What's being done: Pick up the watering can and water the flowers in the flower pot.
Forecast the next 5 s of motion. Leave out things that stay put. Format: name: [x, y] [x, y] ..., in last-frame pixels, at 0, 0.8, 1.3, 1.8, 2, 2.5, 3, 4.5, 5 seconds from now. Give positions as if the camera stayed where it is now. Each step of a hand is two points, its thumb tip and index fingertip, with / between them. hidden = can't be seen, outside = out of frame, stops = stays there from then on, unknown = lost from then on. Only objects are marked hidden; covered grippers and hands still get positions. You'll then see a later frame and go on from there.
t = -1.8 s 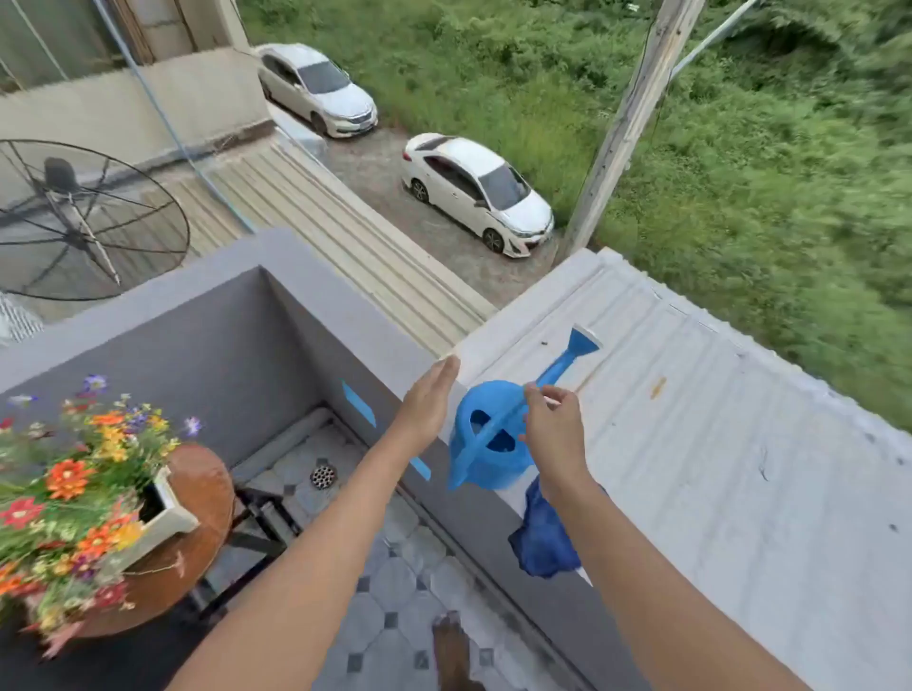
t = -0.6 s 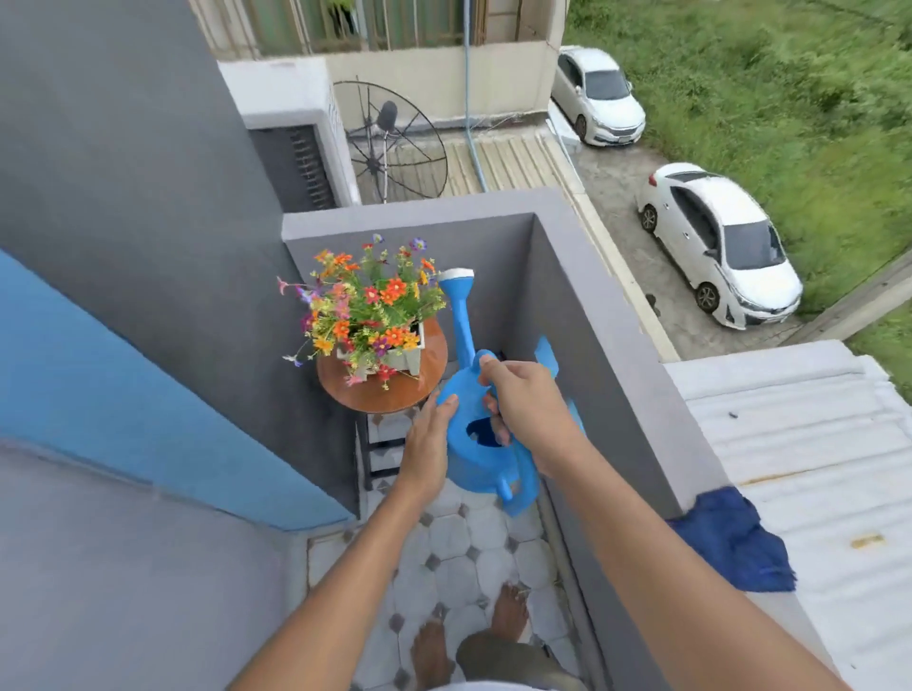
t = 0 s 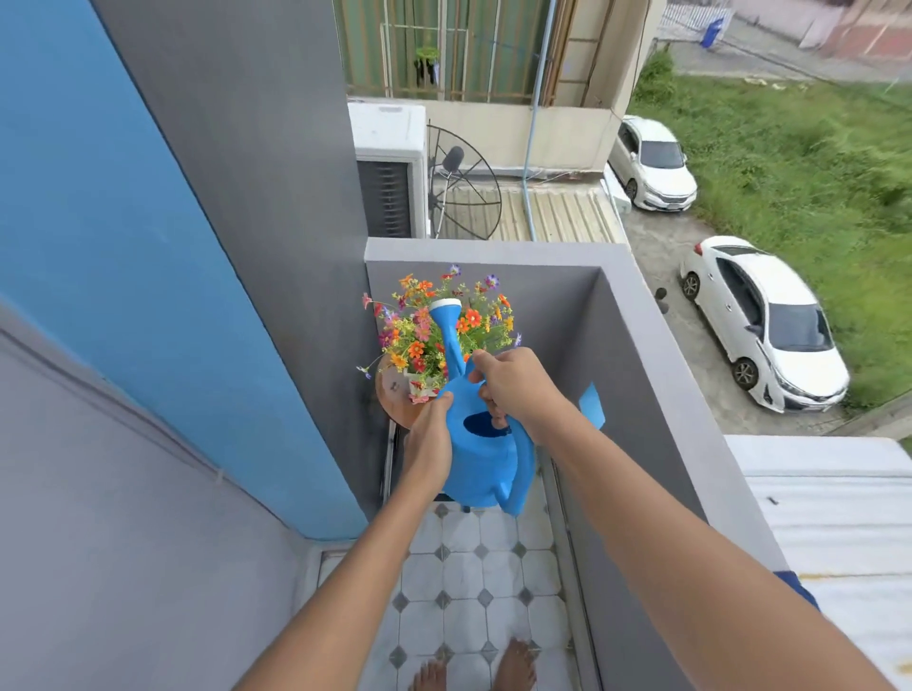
blue watering can: [482, 439] [498, 427] [540, 421] [534, 413] [514, 414] [487, 444] [530, 481] [545, 403] [686, 424]
right hand: [481, 368]/[474, 389] [492, 336]/[494, 350] [537, 330]/[538, 351] [532, 322]/[532, 343] [508, 320]/[510, 340] [474, 346]/[480, 369] [521, 378]/[528, 405] [577, 332]/[563, 350] [752, 375]/[722, 378]

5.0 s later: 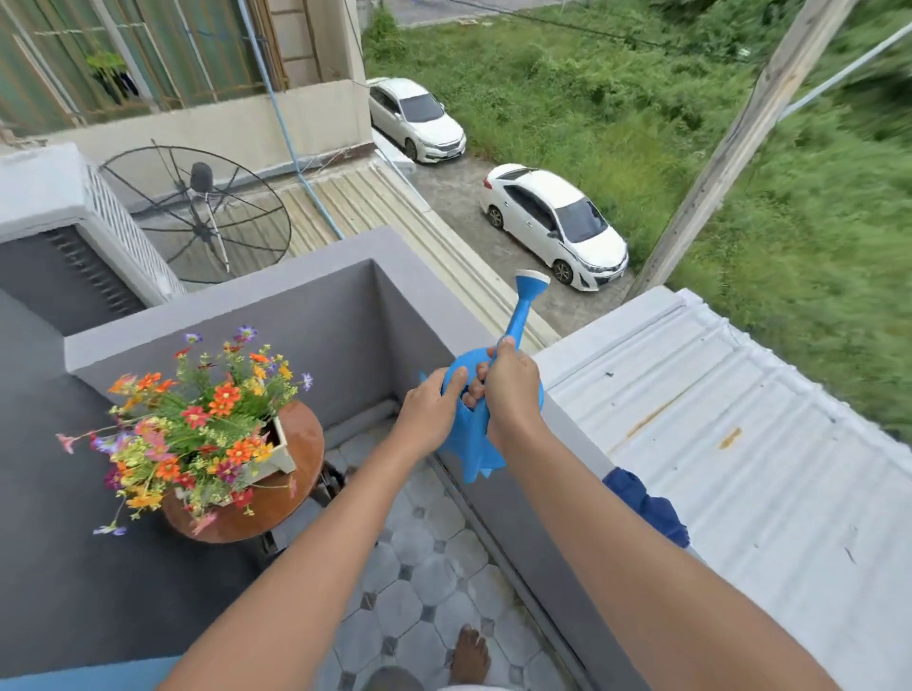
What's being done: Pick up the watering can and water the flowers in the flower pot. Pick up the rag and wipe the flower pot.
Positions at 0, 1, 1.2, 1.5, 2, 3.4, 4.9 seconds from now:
blue watering can: [476, 413] [541, 387] [550, 387] stops
dark blue rag: [647, 509] [647, 509] [647, 509] [629, 511] [644, 518] [321, 363] [329, 343]
left hand: [460, 368]/[468, 390] [535, 358]/[531, 360] [553, 322]/[551, 312] [639, 455]/[635, 456] [633, 521]/[626, 531] [302, 363]/[315, 350] [318, 341]/[322, 318]
right hand: [508, 342]/[484, 357] [579, 352]/[555, 359] [619, 392]/[607, 392] [671, 510]/[661, 485] [646, 548]/[664, 493] [360, 284]/[349, 261] [335, 290]/[331, 311]

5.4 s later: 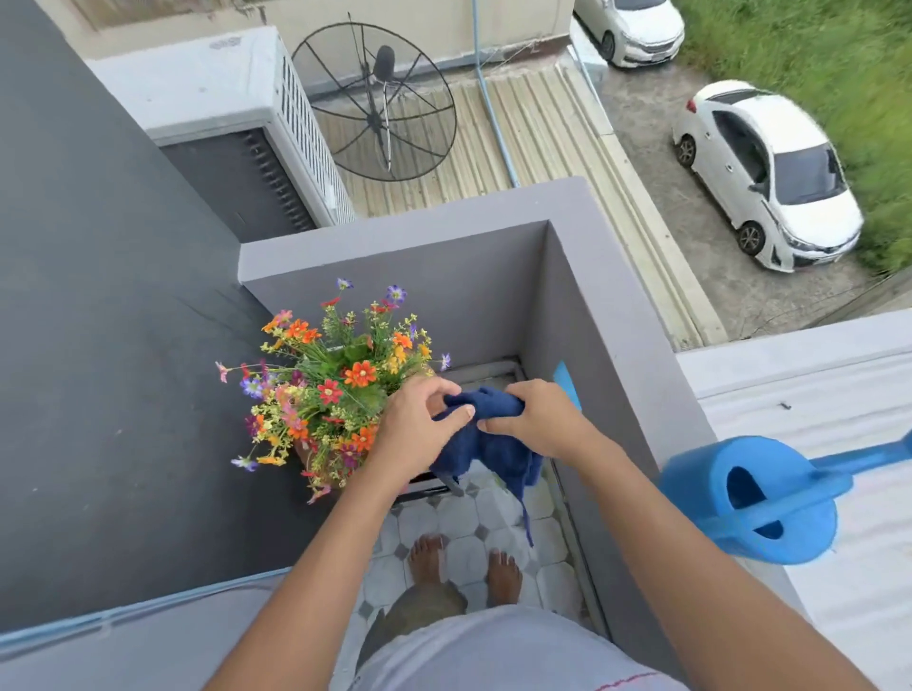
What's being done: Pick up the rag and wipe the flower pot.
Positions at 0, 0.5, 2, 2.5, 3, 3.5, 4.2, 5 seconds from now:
dark blue rag: [487, 439] [468, 429] [472, 318] [474, 298] [511, 287] [472, 328] [529, 251] [490, 296]
white pot with colorful flowers: [339, 396] [338, 404] [338, 293] [342, 254] [365, 246] [353, 235] [363, 226] [356, 219]
left hand: [466, 411]/[460, 396] [405, 416]/[419, 419] [404, 372]/[389, 374] [406, 344]/[413, 358] [418, 341]/[414, 350] [416, 323]/[421, 329] [411, 326]/[408, 332] [421, 312]/[421, 325]
right hand: [481, 423]/[510, 425] [474, 423]/[482, 409] [479, 304]/[485, 277] [481, 286]/[497, 239] [517, 271]/[507, 284] [467, 336]/[476, 295] [537, 232]/[533, 217] [494, 274]/[494, 290]

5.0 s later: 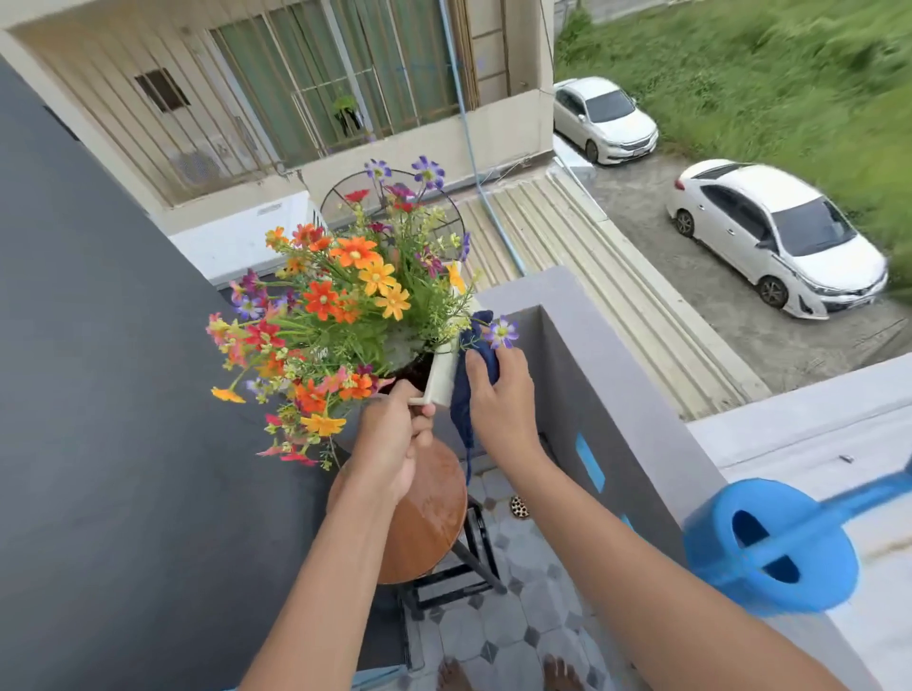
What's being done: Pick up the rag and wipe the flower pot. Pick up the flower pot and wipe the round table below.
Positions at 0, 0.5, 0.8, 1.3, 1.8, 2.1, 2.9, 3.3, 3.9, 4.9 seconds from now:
dark blue rag: [472, 373] [509, 324] [540, 361] [524, 380] [510, 341] [500, 347] [510, 314] [486, 385] [488, 340] [461, 405]
white pot with colorful flowers: [373, 325] [395, 330] [414, 333] [421, 326] [429, 299] [416, 305] [416, 292] [407, 291] [390, 288] [340, 358]
left hand: [419, 393]/[417, 403] [400, 412]/[390, 416] [383, 401]/[372, 416] [365, 366]/[370, 380] [424, 363]/[445, 366] [436, 363]/[458, 395] [423, 364]/[436, 376] [404, 358]/[419, 371] [393, 357]/[411, 371] [286, 434]/[286, 473]
right hand: [474, 356]/[473, 368] [512, 292]/[497, 278] [505, 287]/[501, 303] [505, 328]/[513, 331] [494, 330]/[502, 331] [473, 340]/[490, 330] [510, 291]/[508, 279] [475, 398]/[478, 352] [479, 349]/[481, 311] [446, 363]/[435, 378]

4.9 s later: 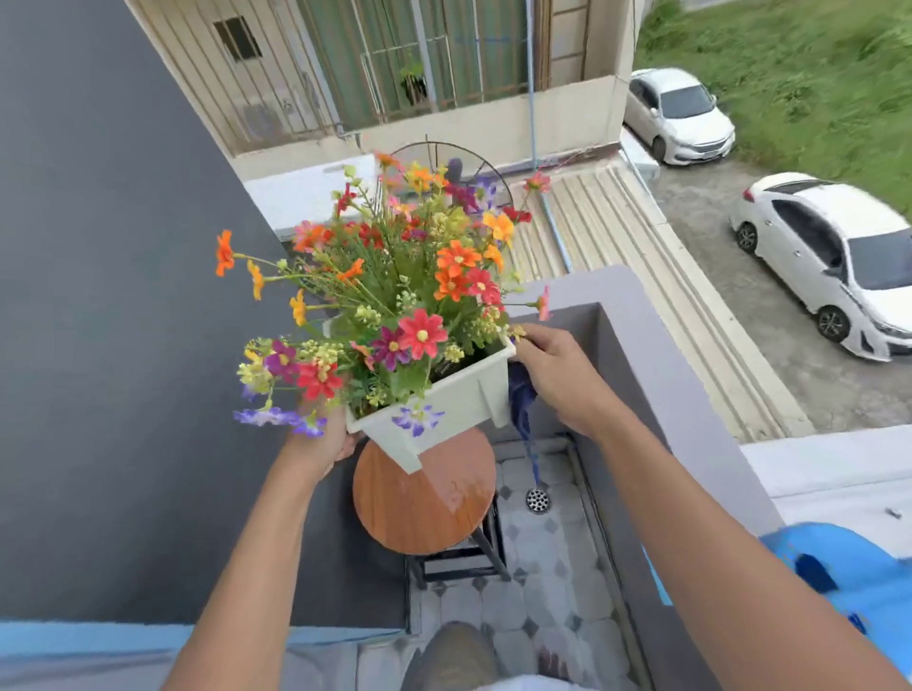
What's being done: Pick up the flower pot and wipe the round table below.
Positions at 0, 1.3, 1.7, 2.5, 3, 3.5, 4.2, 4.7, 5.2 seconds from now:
dark blue rag: [522, 395] [417, 456] [433, 450] [359, 494] [383, 436] [450, 427] [483, 444] [451, 492] [411, 514]
white pot with colorful flowers: [406, 328] [344, 345] [349, 325] [355, 334] [358, 337] [363, 341] [379, 358] [373, 354] [363, 336]
left hand: [344, 396]/[341, 434] [299, 384]/[315, 385] [305, 359]/[318, 361] [308, 353]/[318, 356] [310, 360]/[321, 362] [319, 371]/[331, 376] [349, 397]/[361, 401] [345, 395]/[359, 396] [336, 365]/[350, 366]
right hand: [512, 349]/[499, 363] [415, 485]/[411, 463] [434, 482]/[425, 461] [372, 521]/[359, 512] [386, 464]/[380, 448] [456, 453]/[448, 432] [490, 470]/[481, 446] [468, 515]/[452, 499] [424, 556]/[406, 533]

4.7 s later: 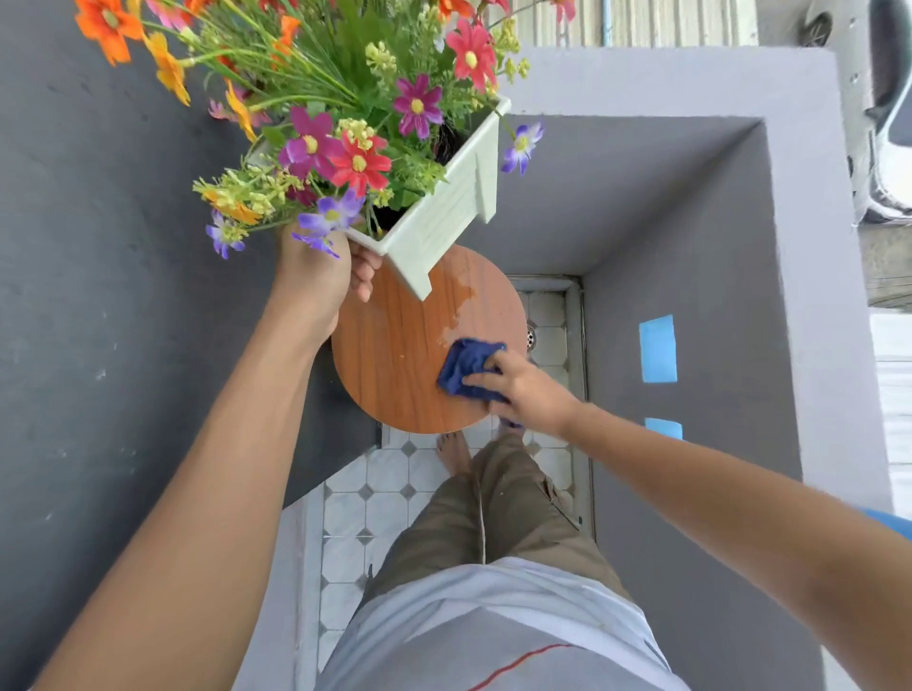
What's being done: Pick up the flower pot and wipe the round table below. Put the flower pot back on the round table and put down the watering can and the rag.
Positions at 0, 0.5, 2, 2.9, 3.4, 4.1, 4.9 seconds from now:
blue watering can: [892, 521] [892, 521] [892, 521] [892, 521] [892, 521] [869, 513] [721, 479]
dark blue rag: [470, 368] [414, 386] [386, 373] [572, 397] [654, 512] outside outside
white pot with colorful flowers: [378, 142] [363, 100] [357, 160] [394, 287] stops
left hand: [337, 230]/[367, 241] [317, 164]/[350, 176] [320, 242]/[346, 256] [453, 404]/[458, 398] [522, 422]/[508, 448] outside outside
right hand: [490, 400]/[471, 377] [429, 437]/[408, 409] [413, 403]/[388, 392] [578, 405]/[581, 374] [676, 527]/[686, 478] unknown

